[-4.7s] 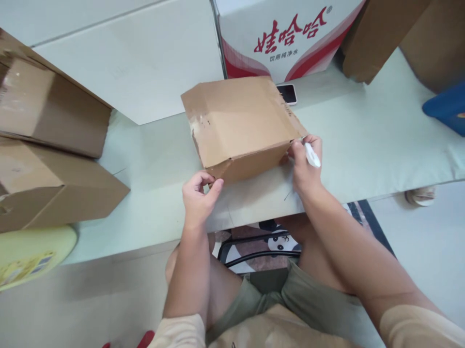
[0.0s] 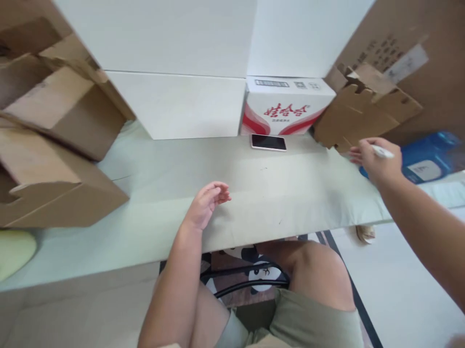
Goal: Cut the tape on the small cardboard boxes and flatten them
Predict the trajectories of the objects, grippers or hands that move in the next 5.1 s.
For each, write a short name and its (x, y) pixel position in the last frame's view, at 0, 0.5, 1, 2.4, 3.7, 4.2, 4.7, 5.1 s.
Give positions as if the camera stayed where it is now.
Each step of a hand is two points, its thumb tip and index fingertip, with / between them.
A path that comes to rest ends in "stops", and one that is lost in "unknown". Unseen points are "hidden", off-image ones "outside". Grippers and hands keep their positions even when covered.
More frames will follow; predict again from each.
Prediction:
white utility knife: (381, 152) (159, 205) (157, 192) (309, 215) (310, 218) (301, 268) (320, 223) (313, 222)
small brown cardboard box: (54, 184) (54, 184) (101, 189) (233, 194) (236, 169) (243, 187) (242, 189) (240, 190)
right hand: (356, 146)/(359, 143) (147, 207)/(127, 211) (158, 194)/(143, 203) (278, 199)/(270, 188) (285, 229)/(261, 200) (271, 278)/(244, 257) (278, 208)/(276, 207) (276, 207)/(272, 212)

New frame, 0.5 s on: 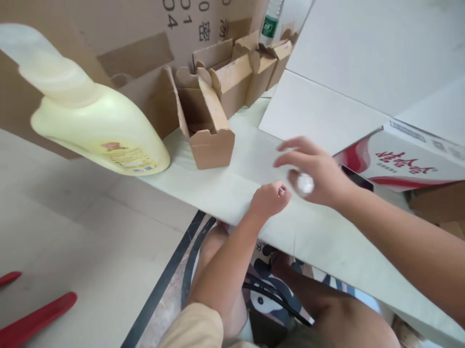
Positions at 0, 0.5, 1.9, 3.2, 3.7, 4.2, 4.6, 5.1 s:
white utility knife: (305, 183) (287, 170) (435, 272) (459, 277) (429, 316) (464, 288) (460, 283) (435, 281)
small brown cardboard box: (205, 121) (230, 145) (336, 206) (358, 187) (346, 205) (336, 206) (327, 205) (327, 206)
right hand: (286, 178)/(272, 173) (284, 172)/(269, 172) (382, 236)/(386, 221) (419, 269)/(390, 228) (408, 304)/(363, 267) (403, 246)/(398, 243) (410, 244)/(392, 245) (379, 242)/(384, 246)

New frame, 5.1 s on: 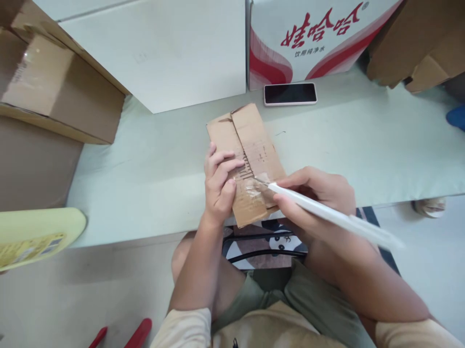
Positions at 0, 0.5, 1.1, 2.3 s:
white utility knife: (331, 214) (334, 215) (335, 230) (362, 214)
right hand: (271, 195)/(276, 197) (277, 186)/(274, 195) (281, 191)/(282, 203) (288, 199)/(298, 215)

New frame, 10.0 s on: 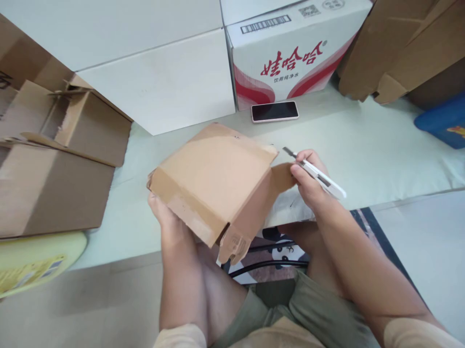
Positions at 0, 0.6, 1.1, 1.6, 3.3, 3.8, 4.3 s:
white utility knife: (318, 176) (297, 182) (291, 194) (270, 205) (318, 182) (330, 170) (341, 159)
small brown cardboard box: (218, 189) (225, 159) (225, 163) (215, 160) (304, 200) (270, 177) (248, 161)
left hand: (164, 175)/(165, 175) (187, 169)/(178, 167) (191, 173)/(187, 174) (191, 175)/(196, 173) unknown
right hand: (289, 164)/(299, 162) (273, 174)/(283, 164) (261, 195)/(280, 174) (248, 207)/(256, 188) (286, 172)/(278, 169) unknown

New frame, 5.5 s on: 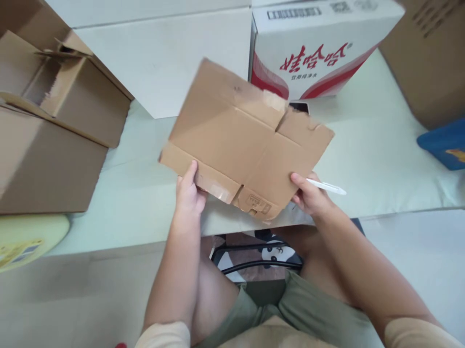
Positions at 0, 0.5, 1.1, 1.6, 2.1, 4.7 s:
white utility knife: (325, 187) (348, 163) (371, 140) (101, 183) outside (355, 222)
small brown cardboard box: (246, 143) (324, 100) (417, 48) hidden hidden hidden
small brown cardboard box: (45, 162) (45, 162) (45, 162) (45, 162) (13, 167) (246, 162)
left hand: (193, 158)/(195, 158) (191, 164)/(206, 172) (198, 164)/(209, 173) (162, 175)/(169, 191) (120, 191)/(133, 206) (256, 212)/(251, 216)

